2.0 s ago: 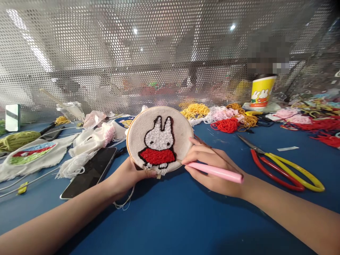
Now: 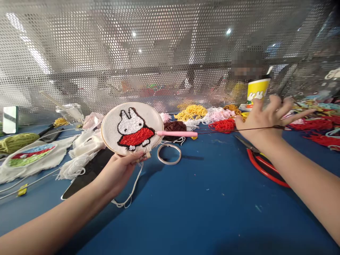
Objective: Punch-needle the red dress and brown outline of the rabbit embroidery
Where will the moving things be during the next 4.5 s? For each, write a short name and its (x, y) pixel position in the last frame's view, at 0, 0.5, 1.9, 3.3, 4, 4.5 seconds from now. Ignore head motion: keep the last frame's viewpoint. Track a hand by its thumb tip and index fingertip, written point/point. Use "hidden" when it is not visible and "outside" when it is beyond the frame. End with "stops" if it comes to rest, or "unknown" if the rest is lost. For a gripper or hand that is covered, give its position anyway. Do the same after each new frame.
embroidery hoop with rabbit design: (132, 130) (151, 137) (157, 141) (161, 137) (158, 141) (158, 141)
pink punch needle: (177, 134) (179, 184) (227, 156) (205, 187) (228, 165) (220, 171)
brown yarn strand: (260, 128) (221, 171) (260, 193) (237, 183) (261, 185) (256, 194)
left hand: (146, 150)/(146, 137) (160, 165)/(162, 150) (163, 171)/(162, 158) (168, 176)/(166, 162) (163, 172)/(164, 159) (166, 174)/(165, 161)
right hand: (232, 115)/(244, 104) (175, 177)/(171, 155) (197, 157)/(199, 157) (184, 167)/(184, 173) (194, 161)/(197, 165) (189, 165)/(191, 168)

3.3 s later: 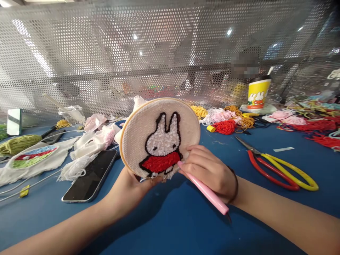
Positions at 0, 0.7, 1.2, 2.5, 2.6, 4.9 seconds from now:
embroidery hoop with rabbit design: (160, 139) (158, 143) (157, 143) (157, 149) (160, 153) (159, 161)
pink punch needle: (204, 189) (227, 167) (219, 172) (229, 147) (230, 139) (179, 137)
brown yarn strand: (236, 186) (260, 188) (255, 196) hidden hidden hidden
right hand: (183, 169)/(183, 174) (192, 163)/(196, 167) (188, 166)/(190, 170) (218, 140)/(198, 156) (228, 124)/(214, 149) (165, 141)/(171, 154)

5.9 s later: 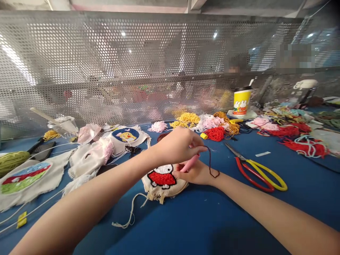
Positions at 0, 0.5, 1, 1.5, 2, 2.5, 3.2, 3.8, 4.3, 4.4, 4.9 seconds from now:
embroidery hoop with rabbit design: (164, 178) (164, 178) (165, 173) (168, 169) (169, 171) (168, 170) (170, 173) (166, 172) (165, 171) stops
pink punch needle: (189, 164) (189, 166) (188, 164) (199, 188) (194, 188) (192, 193) (196, 189) (212, 187) (220, 185) (220, 185) (212, 207)
brown yarn strand: (210, 163) (206, 178) (207, 179) (233, 209) (224, 207) (222, 210) (224, 205) (233, 205) (235, 198) (235, 198) (230, 201)
left hand: (207, 150)/(204, 155) (192, 156)/(188, 151) (150, 175)/(146, 183) (155, 180)/(150, 176) (153, 189)/(151, 181) (168, 190)/(149, 171) (163, 198)/(147, 165) (163, 196)/(148, 164) (163, 195)/(145, 162) stops
right hand: (174, 174)/(179, 177) (175, 179)/(179, 178) (177, 174)/(179, 178) (184, 188)/(189, 190) (180, 182)/(183, 188) (180, 185)/(181, 189) (181, 188)/(184, 193) (186, 184)/(189, 189) (190, 184)/(196, 186) (189, 184)/(195, 188) (187, 189)/(187, 194)

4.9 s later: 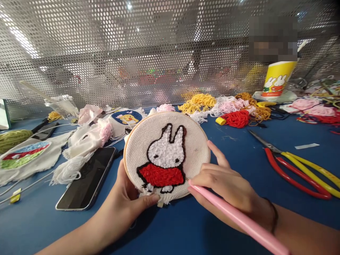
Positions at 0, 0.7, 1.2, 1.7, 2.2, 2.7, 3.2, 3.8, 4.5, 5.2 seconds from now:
pink punch needle: (237, 217) (234, 213) (274, 187) (271, 188) (255, 217) (213, 226) (282, 206) (279, 206) (248, 227) (275, 210)
brown yarn strand: (275, 216) (269, 213) (277, 215) (286, 218) (295, 221) (269, 216) hidden hidden (300, 231) hidden
left hand: (160, 192)/(139, 148) (161, 195)/(133, 149) (163, 192)/(140, 152) (162, 191)/(135, 150) (165, 197)/(133, 149) (165, 204)/(132, 154) (162, 194)/(135, 150) (164, 195)/(137, 150) (164, 197)/(127, 148) (162, 194)/(135, 151)
right hand: (195, 185)/(196, 192) (194, 187)/(193, 191) (212, 185)/(215, 187) (205, 185)/(211, 191) (189, 199)/(203, 204) (191, 194)/(193, 199) (212, 184)/(223, 201) (210, 186)/(221, 203) (197, 200)/(203, 206) (206, 192)/(214, 198)

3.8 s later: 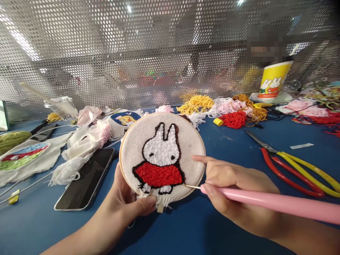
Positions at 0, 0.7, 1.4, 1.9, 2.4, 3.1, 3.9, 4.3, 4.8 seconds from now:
pink punch needle: (268, 201) (241, 222) (265, 205) (267, 205) (255, 223) (216, 223) (254, 226) (267, 208) (267, 209)
brown yarn strand: hidden (287, 224) hidden hidden (295, 223) (264, 215) (300, 229) (297, 199) (296, 201)
left hand: (161, 193)/(136, 150) (161, 195)/(126, 148) (160, 193)/(134, 151) (160, 195)/(135, 151) (162, 193)/(131, 151) (163, 196)/(132, 152) (165, 200)/(136, 154) (163, 198)/(144, 159) (163, 197)/(141, 157)
right hand: (206, 184)/(216, 200) (193, 198)/(199, 203) (202, 190)/(209, 195) (206, 192)/(214, 198) (195, 195)/(203, 205) (190, 193)/(189, 202) (197, 196)/(199, 206) (206, 193)/(211, 202) (203, 197)/(209, 204)

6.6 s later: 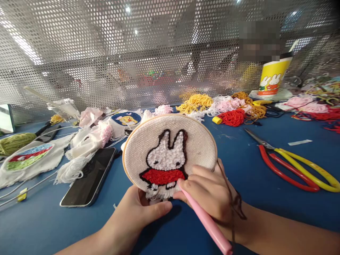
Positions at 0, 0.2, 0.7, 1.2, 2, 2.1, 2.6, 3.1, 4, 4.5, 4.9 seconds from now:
embroidery hoop with rabbit design: (170, 156) (170, 156) (172, 156) (174, 159) (174, 162) (174, 162) (172, 161) (172, 161) (176, 166) stops
pink punch needle: (205, 217) (205, 216) (209, 208) (221, 205) (247, 198) (245, 199) (236, 221) (212, 231) (221, 218) (242, 196) (253, 212)
brown yarn strand: (235, 203) (234, 204) (244, 203) (250, 197) (269, 188) (265, 188) (254, 204) (256, 216) (249, 208) (249, 175) (257, 183)
left hand: (174, 201)/(172, 177) (171, 187)/(166, 173) (173, 195)/(170, 184) (174, 200)/(174, 193) (172, 200)/(171, 188) (172, 200)/(171, 187) (174, 198)/(169, 180) (176, 200)/(169, 182) (177, 208)/(171, 192) (176, 206)/(169, 188) (174, 207)/(168, 189)
right hand: (180, 188)/(189, 198) (179, 192)/(181, 194) (180, 188)/(180, 195) (185, 195)/(188, 200) (196, 193)/(205, 198) (195, 196)/(201, 197) (189, 191)/(193, 207) (178, 206)/(196, 221) (180, 202)/(183, 209) (191, 199)/(194, 203) (195, 202)/(199, 207)

